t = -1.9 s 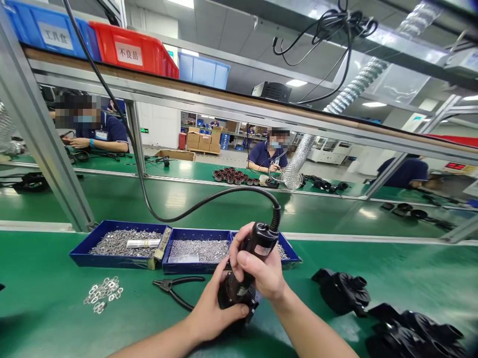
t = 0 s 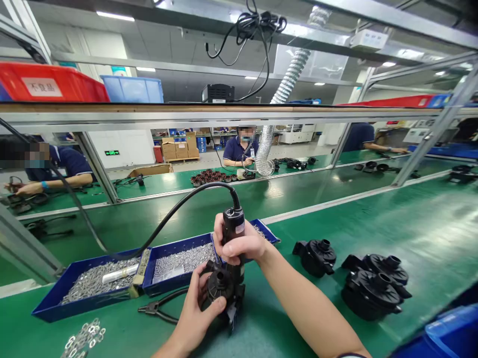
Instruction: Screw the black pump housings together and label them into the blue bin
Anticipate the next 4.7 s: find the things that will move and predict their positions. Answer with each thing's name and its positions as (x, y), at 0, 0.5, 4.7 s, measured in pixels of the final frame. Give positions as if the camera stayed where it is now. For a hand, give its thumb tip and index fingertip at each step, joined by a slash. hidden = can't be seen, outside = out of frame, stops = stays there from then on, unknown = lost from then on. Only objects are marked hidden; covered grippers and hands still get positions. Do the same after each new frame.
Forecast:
black corded electric screwdriver: (233, 249) (229, 244) (221, 260)

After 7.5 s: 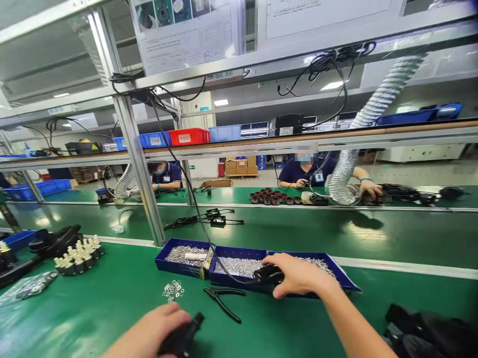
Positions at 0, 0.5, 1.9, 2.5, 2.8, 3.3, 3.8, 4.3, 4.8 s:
black corded electric screwdriver: (270, 274) (293, 243) (294, 241) (287, 248) (295, 255) (282, 259) (279, 260) stops
black pump housing: (181, 338) (281, 319) (281, 319) (281, 323) (278, 322) (271, 307) stops
left hand: outside/(191, 325) (259, 274)/(262, 272) (262, 288)/(260, 292) (264, 325)/(267, 325) (267, 322)/(267, 320) (287, 329)/(271, 323) (290, 332)/(273, 322) (288, 333)/(277, 318) (289, 337)/(278, 316)
right hand: (279, 293)/(263, 266) (280, 237)/(282, 235) (293, 225)/(286, 216) (286, 232)/(278, 222) (299, 234)/(284, 225) (283, 241)/(275, 237) (279, 242)/(271, 239) (264, 253)/(270, 245) (265, 258)/(269, 247)

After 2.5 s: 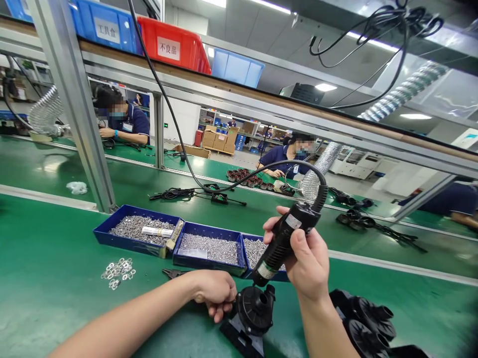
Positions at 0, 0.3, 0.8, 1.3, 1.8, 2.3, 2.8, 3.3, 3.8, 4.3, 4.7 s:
black corded electric screwdriver: (284, 244) (294, 254) (279, 258) (274, 258) (271, 257) (269, 260) (266, 259) (264, 255) stops
left hand: (224, 305)/(229, 307) (228, 304)/(230, 303) (259, 325)/(235, 308) (258, 324)/(237, 307) (254, 322)/(242, 303) (252, 324)/(241, 298) (214, 247)/(216, 247) (218, 261)/(222, 253) (212, 257)/(217, 259) (218, 261)/(221, 255) (217, 257)/(220, 261)
right hand: (295, 228)/(281, 211) (315, 234)/(292, 217) (294, 241)/(276, 231) (287, 241)/(269, 231) (261, 249)/(266, 238) (262, 257)/(263, 240) (248, 252)/(258, 241) (247, 254)/(253, 242) (247, 252)/(257, 243) (248, 244)/(254, 241) (244, 244)/(252, 240)

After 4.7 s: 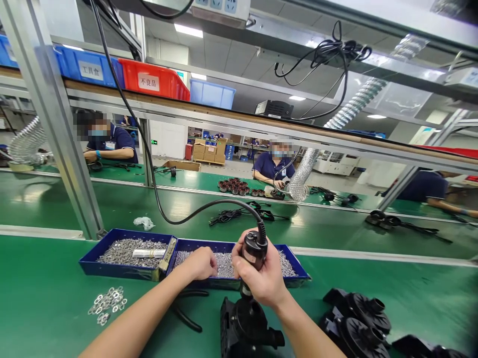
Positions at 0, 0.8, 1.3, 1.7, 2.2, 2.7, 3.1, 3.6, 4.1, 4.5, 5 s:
black corded electric screwdriver: (251, 263) (259, 259) (259, 259) (268, 261) (278, 267) (269, 262) (266, 265) (265, 270) (266, 268) (266, 276) (266, 277)
black pump housing: (247, 326) (249, 322) (248, 324) (252, 331) (257, 333) (260, 327) (260, 326) (259, 333) (249, 326) stops
left hand: (214, 272)/(217, 276) (228, 309)/(228, 311) (234, 318)/(228, 316) (242, 321)/(229, 316) (248, 327)/(236, 317) (255, 330)/(237, 314) (256, 329)/(236, 314) (256, 332)/(239, 312) (188, 216)/(214, 213) (180, 222)/(218, 220) (172, 229)/(215, 220)
right hand: (234, 255)/(241, 250) (241, 245)/(249, 245) (242, 245)/(251, 247) (253, 244)/(259, 243) (270, 249)/(279, 243) (257, 251)/(264, 240) (255, 254)/(260, 243) (257, 269)/(257, 252) (262, 264)/(258, 251) (255, 286)/(250, 266) (253, 288)/(251, 269)

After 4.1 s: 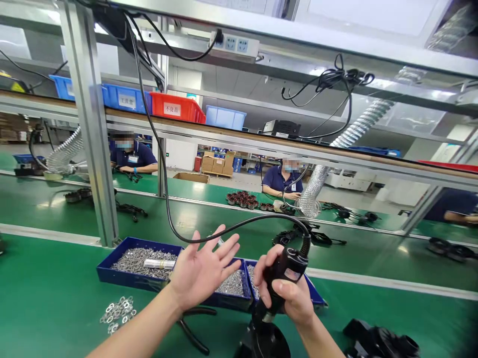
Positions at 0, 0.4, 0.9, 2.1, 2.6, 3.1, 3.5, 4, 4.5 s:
black corded electric screwdriver: (278, 285) (278, 294) (278, 295) (280, 303) (279, 304) (279, 304) (279, 305) (279, 305) (273, 301)
left hand: (200, 228)/(225, 226) (194, 233)/(229, 233) (186, 240)/(226, 233) (191, 239)/(231, 232) (190, 240)/(231, 232) (197, 241)/(232, 233) (191, 243)/(232, 232) unknown
right hand: (274, 281)/(270, 267) (267, 303)/(261, 282) (266, 305)/(262, 286) (267, 319)/(262, 294) (269, 320)/(264, 296) (268, 320)/(264, 297) (267, 320)/(262, 297) (264, 321)/(260, 298) (266, 316)/(260, 292)

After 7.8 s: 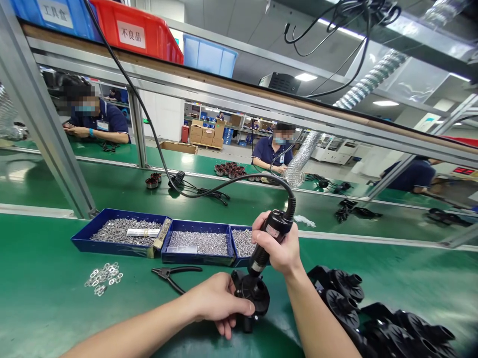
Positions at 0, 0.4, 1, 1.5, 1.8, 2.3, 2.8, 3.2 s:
black corded electric screwdriver: (268, 243) (270, 245) (280, 244) (277, 245) (273, 246) (267, 251) stops
black pump housing: (251, 298) (253, 294) (259, 294) (262, 299) (260, 300) stops
left hand: (256, 317)/(241, 312) (246, 301)/(230, 289) (244, 302)/(230, 288) (251, 304)/(238, 292) (251, 305)/(240, 294) (250, 304)/(241, 294) (249, 305)/(241, 291) (248, 304)/(239, 289)
right hand: (251, 231)/(255, 236) (254, 239)/(256, 237) (265, 241)/(271, 241) (259, 240)/(260, 232) (257, 243)/(259, 232) (250, 252)/(251, 239) (255, 263)/(254, 245) (256, 261)/(256, 242)

